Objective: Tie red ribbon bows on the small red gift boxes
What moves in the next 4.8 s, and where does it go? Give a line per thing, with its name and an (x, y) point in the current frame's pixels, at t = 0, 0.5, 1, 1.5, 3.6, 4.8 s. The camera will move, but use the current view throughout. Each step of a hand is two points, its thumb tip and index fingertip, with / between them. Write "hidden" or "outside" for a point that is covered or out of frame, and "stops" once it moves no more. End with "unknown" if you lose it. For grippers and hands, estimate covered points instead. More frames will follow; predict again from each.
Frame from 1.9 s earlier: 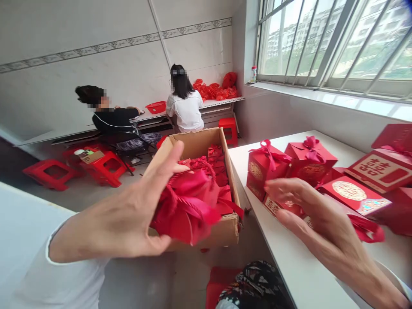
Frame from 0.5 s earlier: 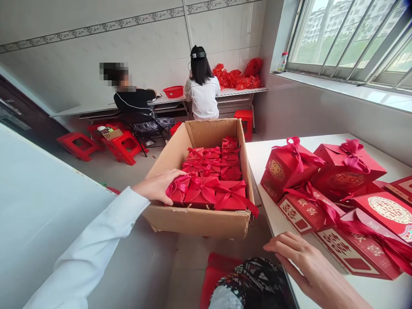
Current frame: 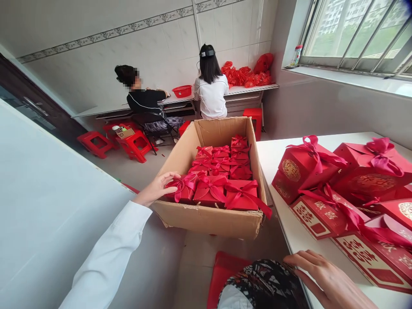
left hand: (181, 188)/(181, 179) (179, 184)/(172, 183) (157, 175)/(160, 173) unknown
right hand: (297, 265)/(284, 264) (299, 268)/(287, 266) (302, 269)/(289, 268) (303, 269)/(290, 272) outside unknown

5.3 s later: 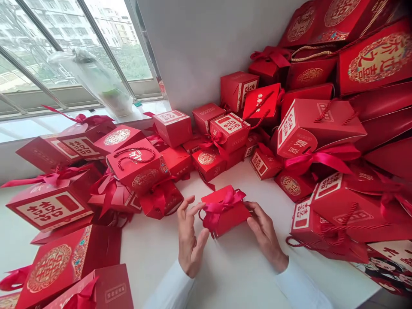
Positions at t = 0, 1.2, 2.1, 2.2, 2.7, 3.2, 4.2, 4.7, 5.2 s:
small red gift box with satin ribbon: (225, 211) (222, 219) (216, 218) (216, 225) (216, 223) (217, 223) (216, 226) (215, 230) (215, 232)
left hand: (206, 224)/(204, 205) (215, 240)/(203, 190) (204, 229)/(206, 217) (202, 232)/(205, 223) (211, 220)/(216, 221) (211, 219)/(213, 225) (210, 223)/(213, 227) (200, 229)/(200, 216) (197, 239)/(195, 242)
right hand: (249, 216)/(242, 208) (244, 225)/(246, 194) (232, 218)/(236, 197) (234, 226)/(240, 203) (220, 239)/(211, 235) (221, 240)/(207, 244) (214, 257)/(205, 268) (230, 249)/(225, 236) (234, 227)/(239, 237)

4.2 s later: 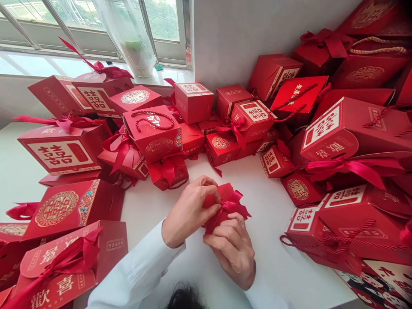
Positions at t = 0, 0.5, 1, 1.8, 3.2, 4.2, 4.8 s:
left hand: (216, 203)/(218, 208) (206, 206)/(207, 195) (201, 215)/(198, 217) (222, 208)/(226, 215) (207, 205)/(213, 205) (204, 209)/(210, 210) (202, 209)/(210, 207)
right hand: (216, 235)/(206, 242) (234, 231)/(233, 218) (239, 213)/(242, 222) (245, 214)/(245, 224) (248, 225)/(255, 217) (247, 234)/(245, 228) (244, 231)/(242, 233)

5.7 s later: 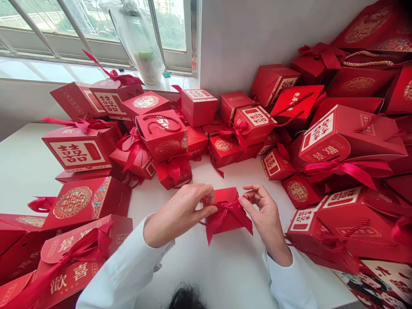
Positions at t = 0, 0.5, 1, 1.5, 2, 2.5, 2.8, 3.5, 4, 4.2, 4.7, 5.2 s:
small red gift box with satin ribbon: (226, 212) (227, 212) (225, 211) (227, 211) (230, 212) (229, 213) (229, 212) (228, 212) (231, 215) (229, 214) (232, 214) (235, 212)
left hand: (215, 205)/(208, 211) (218, 207)/(212, 214) (213, 195)/(213, 203) (223, 202)/(221, 201) (231, 205)/(233, 211) (225, 199)/(227, 208) (225, 199)/(226, 206) (224, 196)/(225, 204) (230, 200)/(229, 206) (225, 198)/(227, 204) (229, 209)/(228, 212) (228, 206)/(229, 208)
right hand: (241, 197)/(244, 190) (241, 197)/(245, 190) (242, 196)/(246, 188) (244, 194)/(246, 186) (250, 195)/(246, 191) (246, 202)/(246, 194) (241, 198)/(243, 189) (239, 225)/(235, 216) (242, 219)/(241, 209) (251, 209)/(255, 197) (242, 195)/(242, 201) (273, 181)/(272, 184)

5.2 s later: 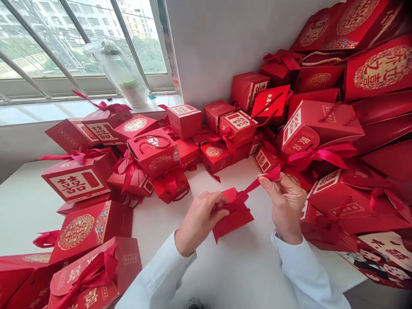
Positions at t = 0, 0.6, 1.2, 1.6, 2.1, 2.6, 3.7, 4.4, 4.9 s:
small red gift box with satin ribbon: (232, 213) (233, 211) (232, 210) (231, 211) (232, 211) (232, 212) (229, 219) (227, 229) (232, 228)
left hand: (226, 208)/(227, 211) (228, 215)/(225, 204) (195, 196)/(191, 204) (226, 204)/(218, 202) (222, 205)/(218, 218) (224, 207)/(217, 218) (217, 208)/(212, 218) (218, 221)/(211, 231) (222, 227)/(212, 236)
right hand: (261, 178)/(261, 181) (302, 169)/(302, 169) (378, 199)/(331, 223) (242, 207)/(240, 200) (242, 206)/(240, 211) (241, 217)/(238, 208) (245, 203)/(252, 216) (246, 213)/(252, 227) (245, 209)/(253, 221)

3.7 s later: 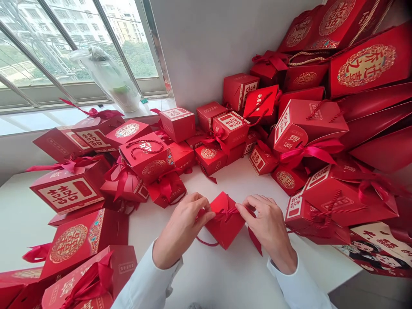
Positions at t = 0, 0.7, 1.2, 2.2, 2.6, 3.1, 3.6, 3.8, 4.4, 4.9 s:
small red gift box with satin ribbon: (225, 221) (223, 230) (227, 229) (229, 235) (232, 237) (233, 237) (236, 240) (230, 244) (233, 239) (234, 237)
left hand: (212, 210)/(207, 220) (213, 223)/(206, 234) (217, 228)/(208, 239) (221, 259)/(214, 250) (247, 249)/(245, 251) (241, 235)/(242, 240) (229, 227)/(231, 218) (225, 225)/(232, 224) (223, 220)/(234, 217) (222, 217)/(233, 216)
right hand: (240, 203)/(247, 216) (241, 213)/(247, 226) (240, 209)/(248, 220) (240, 223)/(250, 233) (247, 228)/(249, 238) (257, 218)/(252, 218) (236, 215)/(231, 204) (227, 233)/(228, 231) (235, 227)/(242, 232) (244, 225)/(238, 223)

